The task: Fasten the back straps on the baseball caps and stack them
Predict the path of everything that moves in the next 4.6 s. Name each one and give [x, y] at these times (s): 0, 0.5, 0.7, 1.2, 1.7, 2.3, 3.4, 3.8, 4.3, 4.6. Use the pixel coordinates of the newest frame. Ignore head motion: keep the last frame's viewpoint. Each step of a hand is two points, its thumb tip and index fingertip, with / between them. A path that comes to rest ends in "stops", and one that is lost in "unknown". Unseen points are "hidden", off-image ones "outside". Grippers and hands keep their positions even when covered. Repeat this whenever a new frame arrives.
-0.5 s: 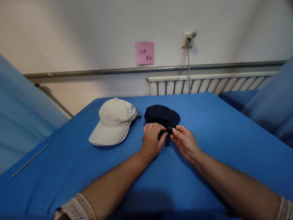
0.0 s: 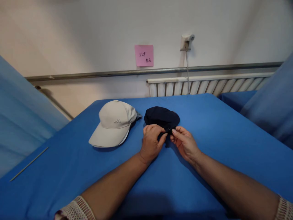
navy baseball cap: [162, 119] [162, 118] [162, 120] [162, 118] [162, 119] [163, 120] [171, 130] [170, 130] [173, 134] [172, 135]
left hand: [166, 134]/[166, 132] [164, 134]/[166, 131] [166, 134]/[166, 131] [164, 132]/[167, 130] [164, 133]/[168, 132] [164, 135]/[166, 135] [162, 136]/[163, 131] [163, 132]/[164, 131] [166, 135]/[164, 127] [169, 142]/[167, 134]
right hand: [173, 130]/[175, 131] [172, 131]/[174, 133] [172, 131]/[174, 132] [168, 133]/[173, 134] [172, 133]/[171, 127] [175, 133]/[175, 134] [189, 132]/[184, 132] [172, 134]/[167, 127] [180, 124]/[178, 122] [178, 125]/[177, 126]

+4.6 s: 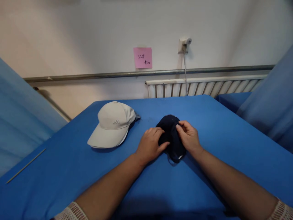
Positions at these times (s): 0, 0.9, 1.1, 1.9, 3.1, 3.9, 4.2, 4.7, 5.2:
navy baseball cap: [170, 136] [169, 130] [169, 136] [166, 134] [169, 140] [169, 141] [168, 140] [170, 144] [170, 145]
left hand: [167, 143]/[165, 135] [151, 130]/[151, 130] [155, 133]/[154, 134] [155, 129]/[154, 136] [164, 137]/[164, 138] [164, 136]/[162, 139] [159, 133]/[157, 134] [163, 139]/[162, 136] [165, 140]/[165, 137]
right hand: [176, 126]/[175, 126] [179, 125]/[177, 124] [175, 128]/[173, 127] [175, 129]/[172, 127] [170, 133]/[168, 132] [171, 132]/[170, 134] [173, 130]/[172, 132] [172, 131]/[171, 136] [171, 132]/[170, 137]

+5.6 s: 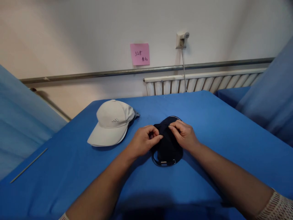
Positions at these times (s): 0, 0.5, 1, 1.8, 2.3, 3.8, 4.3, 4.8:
navy baseball cap: [168, 141] [162, 137] [163, 138] [159, 137] [166, 142] [167, 143] stops
left hand: [162, 136]/[158, 138] [153, 135]/[149, 137] [155, 135]/[151, 136] [146, 129]/[144, 132] [143, 126]/[141, 129] [152, 126]/[153, 122] [154, 127]/[156, 122] [156, 125]/[155, 122]
right hand: [170, 127]/[169, 131] [165, 139]/[172, 138] [169, 134]/[174, 139] [171, 128]/[166, 121] [179, 122]/[179, 127] [169, 123]/[170, 125] [169, 121]/[169, 124] [177, 116]/[176, 119]

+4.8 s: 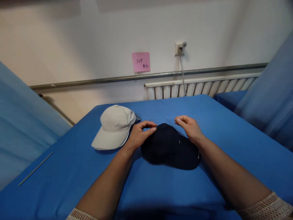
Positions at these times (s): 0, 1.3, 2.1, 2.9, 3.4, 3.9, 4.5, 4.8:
navy baseball cap: [168, 147] [165, 146] [169, 134] [205, 96] [204, 98] [206, 101] stops
left hand: [157, 128]/[156, 126] [151, 127]/[152, 124] [143, 127]/[143, 126] [155, 135]/[155, 136] [154, 134]/[154, 135] [154, 135]/[155, 135] [134, 128]/[135, 124] [95, 149]/[92, 149]
right hand: [176, 120]/[176, 123] [190, 146]/[195, 152] [195, 141]/[199, 146] [218, 105]/[218, 106] [218, 104]/[217, 106] [217, 109]/[216, 110] [162, 138]/[162, 133] [166, 135]/[165, 133]

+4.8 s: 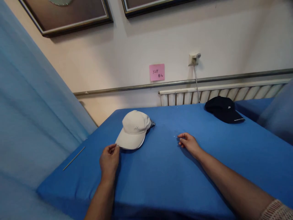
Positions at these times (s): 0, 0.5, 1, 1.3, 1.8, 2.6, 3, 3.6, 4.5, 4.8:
beige baseball cap: [134, 129] [135, 128] [164, 121] [175, 138] [176, 132] [173, 128] stops
left hand: [120, 145]/[117, 145] [129, 142]/[128, 143] [141, 120]/[141, 122] [166, 112]/[163, 116] unknown
right hand: [180, 140]/[179, 137] [178, 143]/[177, 141] [203, 121]/[201, 122] [192, 123]/[186, 128] [190, 128]/[192, 125] [190, 132]/[190, 132] [180, 148]/[182, 146] [183, 144]/[181, 144] [183, 138]/[182, 137] [181, 138]/[181, 138]

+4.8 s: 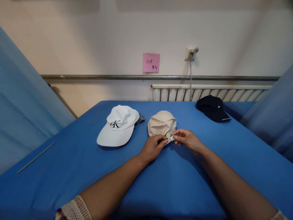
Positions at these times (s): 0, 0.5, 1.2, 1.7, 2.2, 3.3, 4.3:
left hand: [167, 141]/[167, 144] [168, 142]/[167, 141] [166, 141]/[166, 139] [169, 145]/[167, 142] [167, 147]/[166, 144] [165, 143]/[164, 142] [169, 137]/[165, 134]
right hand: [172, 137]/[172, 136] [172, 139]/[172, 138] [170, 139]/[171, 138] [169, 138]/[172, 139] [169, 136]/[173, 138] [164, 141]/[167, 140] [163, 142]/[168, 143]

